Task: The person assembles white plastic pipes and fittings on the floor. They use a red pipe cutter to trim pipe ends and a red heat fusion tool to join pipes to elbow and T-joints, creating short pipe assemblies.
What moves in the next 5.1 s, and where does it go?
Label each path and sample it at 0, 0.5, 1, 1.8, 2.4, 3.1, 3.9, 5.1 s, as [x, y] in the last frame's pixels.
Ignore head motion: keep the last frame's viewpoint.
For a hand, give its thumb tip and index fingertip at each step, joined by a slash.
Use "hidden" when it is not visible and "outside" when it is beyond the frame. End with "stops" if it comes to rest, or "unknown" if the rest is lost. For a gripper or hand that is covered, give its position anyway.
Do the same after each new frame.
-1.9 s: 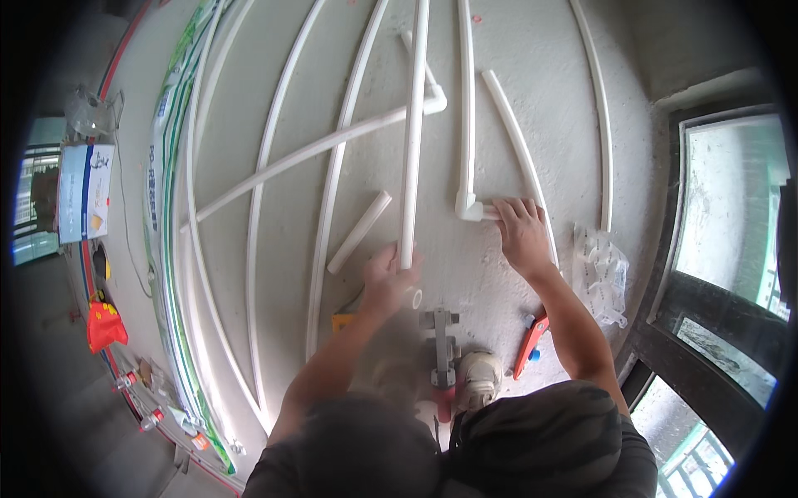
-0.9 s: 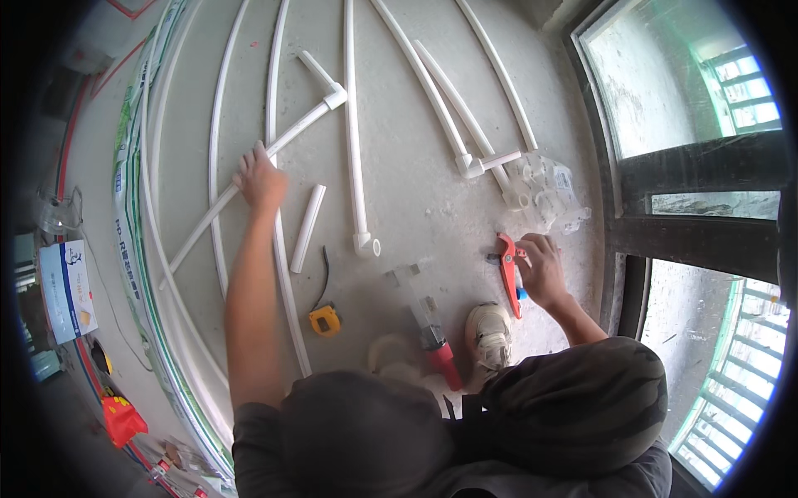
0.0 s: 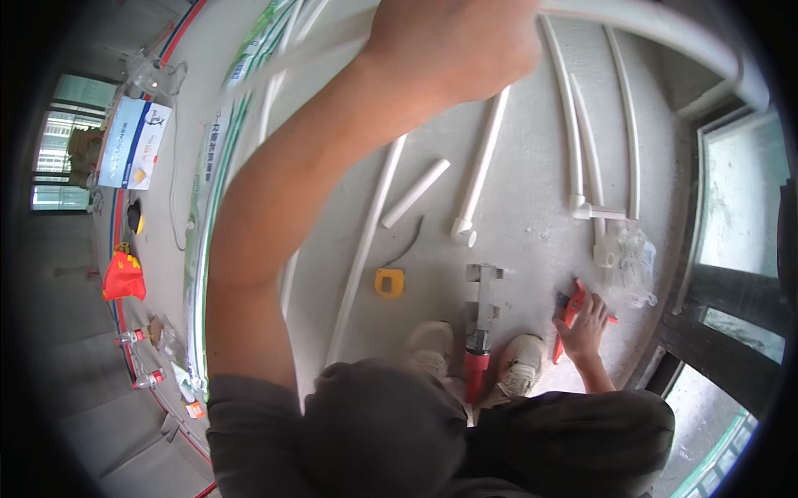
white L-shaped pipe assembly with longer branch: [549, 7] [331, 150] [415, 153] [597, 125] [561, 129] [439, 46] [505, 98] [644, 207]
long white pipe with elbow and short stub: [570, 112] [570, 112] [570, 112] [570, 112] [570, 112] [538, 113] [548, 119] [549, 132]
left hand: [487, 8]/outside [330, 145]/[335, 145] [426, 129]/[427, 125] [553, 293]/[544, 276] [481, 260]/[459, 250] [456, 187]/[434, 194] [474, 230]/[468, 236] [482, 233]/[478, 229]
right hand: [560, 322]/[584, 285] [586, 316]/[597, 293] [557, 257]/[550, 229] [560, 232]/[565, 237] [605, 228]/[615, 215] [540, 233]/[543, 246] [524, 231]/[526, 214] [592, 226]/[611, 201]

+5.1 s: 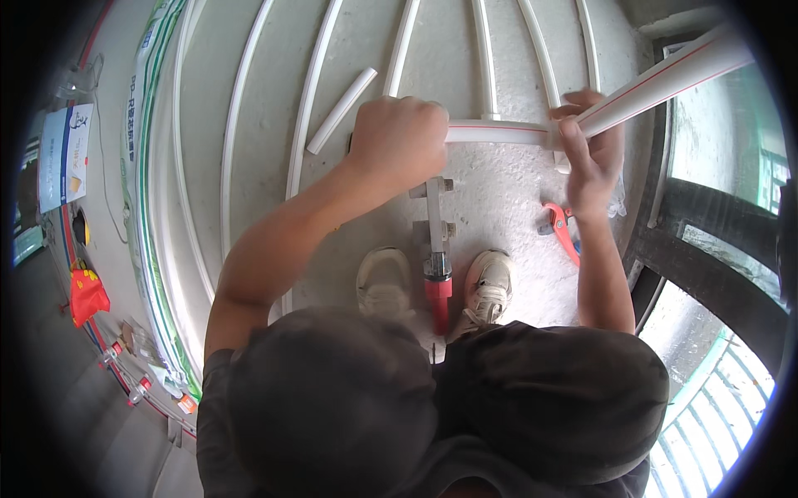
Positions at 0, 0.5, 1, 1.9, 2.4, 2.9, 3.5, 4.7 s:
white L-shaped pipe assembly with longer branch: [623, 105] [642, 185] [516, 33] [189, 106] [219, 99] [258, 268] [217, 287] [647, 109]
left hand: [425, 139]/[419, 136] [439, 138]/[439, 139] [458, 142]/[446, 153] [324, 132]/[342, 146] [406, 163]/[384, 154] [420, 191]/[391, 173] [394, 190]/[366, 186] [412, 154]/[403, 131]
right hand: [560, 123]/[579, 99] [565, 174]/[568, 141] [452, 70]/[449, 56] [373, 170]/[386, 165] [434, 139]/[429, 137] [421, 178]/[414, 166] [423, 158]/[420, 160] [594, 88]/[592, 100]

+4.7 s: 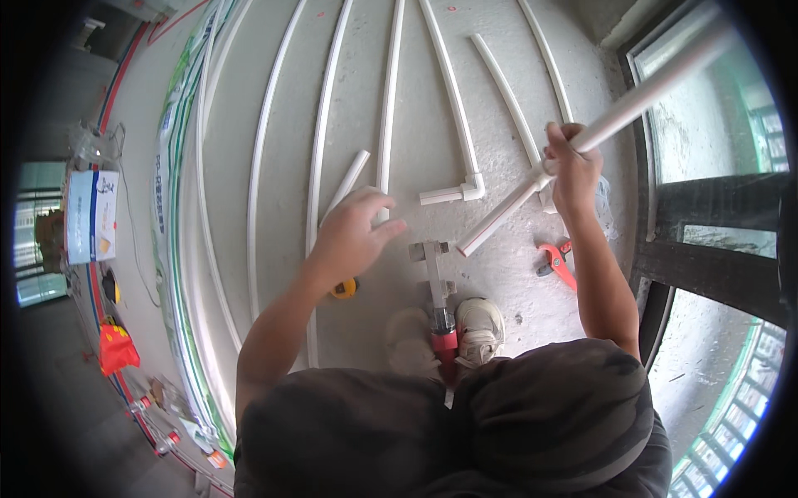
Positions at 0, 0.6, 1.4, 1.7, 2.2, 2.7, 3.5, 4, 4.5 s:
white L-shaped pipe assembly with longer branch: [605, 127] [625, 150] [623, 158] [623, 163] [614, 184] [584, 199] [582, 215] [582, 233] [580, 226]
long white pipe with end elbow: [389, 100] [387, 108] [386, 107] [380, 123] [383, 134] [388, 121] stops
left hand: [400, 225]/[390, 207] [393, 224]/[367, 206] [382, 201]/[387, 200] [390, 209]/[381, 212] [397, 226]/[386, 232] [406, 209]/[392, 216] [411, 212]/[399, 220] [405, 220]/[402, 218] [404, 223]/[402, 218]
right hand: [551, 126]/[553, 137] [577, 179]/[576, 190] [575, 182]/[573, 191] [577, 181]/[576, 192] [564, 181]/[559, 194] [525, 184]/[523, 193] [513, 224]/[515, 213] stops

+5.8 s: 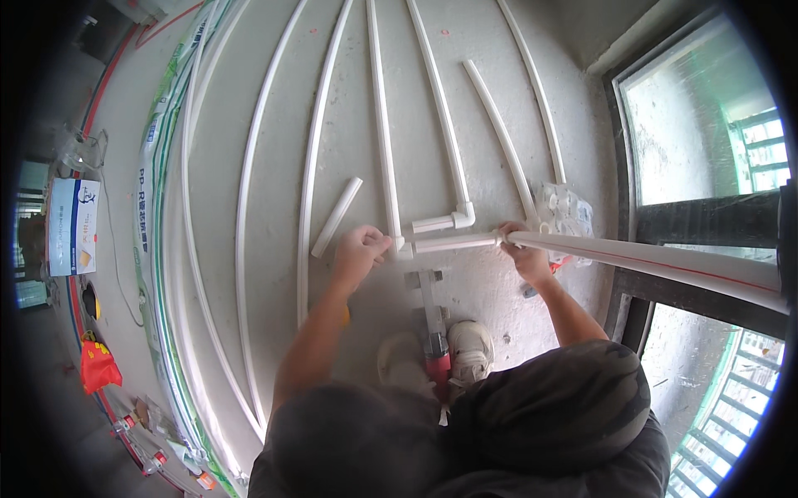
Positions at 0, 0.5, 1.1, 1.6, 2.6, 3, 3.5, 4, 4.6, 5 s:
white L-shaped pipe assembly with longer branch: [574, 247] [585, 238] [523, 126] [544, 160] [563, 168] stops
long white pipe with end elbow: [382, 124] [387, 153] stops
red pipe cutter: [554, 266] [554, 266] [554, 266] [554, 266] [554, 266] [554, 266] [554, 266] [554, 266] [488, 296] [437, 286]
red-handled heat fusion tool: [435, 336] [435, 336] [435, 336] [435, 336] [430, 325] [455, 329] [448, 336] [432, 319] [429, 322] [434, 327]
left hand: [388, 240]/[382, 243] [372, 307]/[374, 303] [353, 275]/[354, 270] [373, 321]/[378, 314] [379, 322]/[380, 313] [420, 330]/[424, 304] [418, 329]/[422, 321] [418, 331]/[422, 329] [419, 337]/[421, 334] [426, 332]/[428, 332]
right hand: [503, 247]/[504, 234] [529, 238]/[533, 223] [510, 202]/[509, 181] [543, 189]/[540, 178] [435, 391]/[436, 384] [451, 402]/[439, 394] [456, 407]/[435, 399] [516, 314]/[524, 297] [500, 318]/[500, 310] [456, 307]/[446, 291]

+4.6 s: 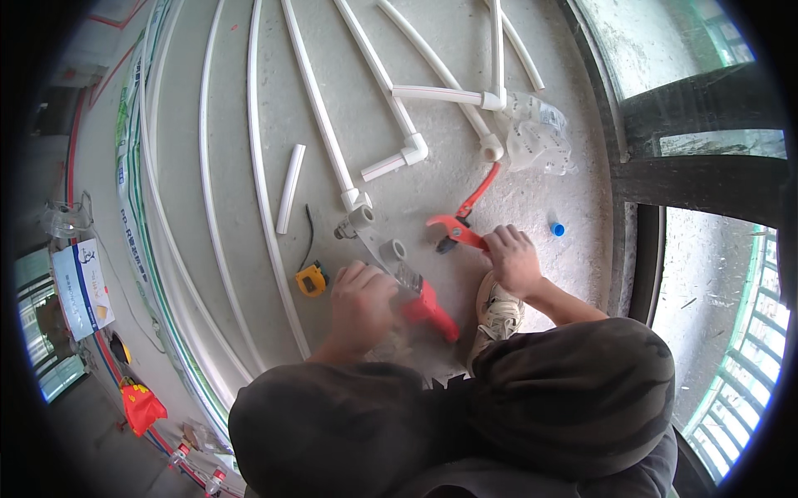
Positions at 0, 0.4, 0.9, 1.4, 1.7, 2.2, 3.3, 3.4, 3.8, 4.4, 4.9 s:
white L-shaped pipe assembly with longer branch: [497, 60] [497, 60] [497, 60] [497, 60] [497, 60] [497, 60] [497, 60] [497, 60] [497, 60] [484, 27] [456, 12]
long white pipe with end elbow: [315, 106] [315, 106] [315, 106] [304, 110] [305, 90] [274, 126] [103, 234] [106, 248] [138, 213] [200, 179] [213, 171]
long white pipe with elbow and short stub: [380, 77] [380, 77] [380, 77] [380, 77] [380, 77] [339, 52] [204, 87] [195, 98] [198, 188] stops
red pipe cutter: [464, 230] [408, 231] [417, 234] stops
red-handled heat fusion tool: [399, 271] [408, 276] [415, 273] stops
left hand: [392, 290]/[392, 286] [402, 283]/[403, 283] [425, 282]/[426, 278] [346, 193]/[332, 197] [357, 184]/[345, 185] [318, 229]/[317, 220] [282, 310]/[270, 296] [281, 313]/[268, 298] [295, 305]/[285, 295] [301, 290]/[296, 277] [303, 262]/[299, 238]
right hand: [489, 253]/[488, 244] [439, 250]/[423, 235] [449, 245]/[442, 228] [431, 277]/[423, 270] [439, 275]/[434, 271] [405, 164]/[407, 143] [275, 185]/[277, 172] [262, 194]/[267, 181] [453, 107]/[444, 79] [488, 86]/[500, 67] [483, 77]/[487, 64]

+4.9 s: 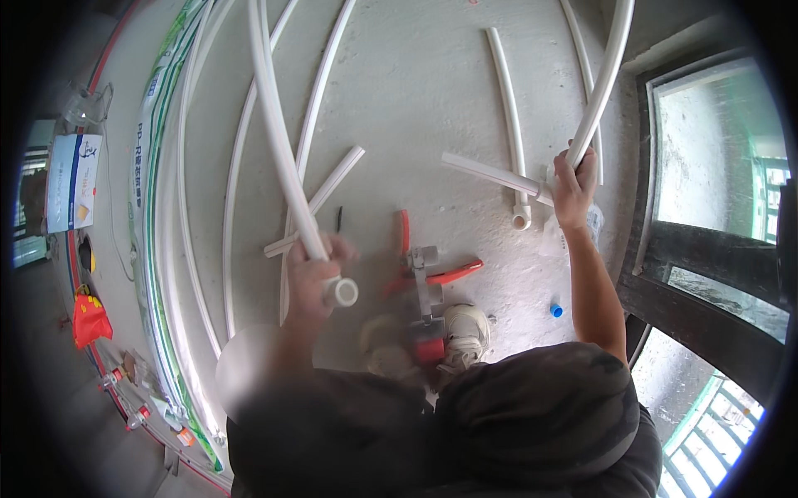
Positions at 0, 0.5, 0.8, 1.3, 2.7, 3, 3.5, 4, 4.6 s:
white L-shaped pipe assembly with longer branch: [591, 118] [600, 165] [591, 178] [551, 181] [586, 320] [591, 318] [579, 302] [571, 289] [571, 288]
long white pipe with end elbow: [282, 149] [361, 146] [330, 132] [328, 163] [364, 186] [363, 181] [367, 188] [362, 185] [366, 180]
left hand: [330, 268]/[333, 242] [402, 239]/[400, 221] [397, 227]/[389, 215] [399, 251]/[397, 238] [379, 253]/[387, 260] [384, 252]/[390, 262] [386, 260]/[391, 271] [382, 266]/[385, 278] [382, 268]/[388, 278]
right hand: [560, 160]/[567, 149] [529, 208]/[539, 191] [527, 264]/[556, 258] [431, 268]/[445, 256] [474, 296]/[492, 286] [470, 294]/[490, 284] [470, 299]/[490, 290] [466, 303]/[483, 293] [464, 306]/[483, 296]

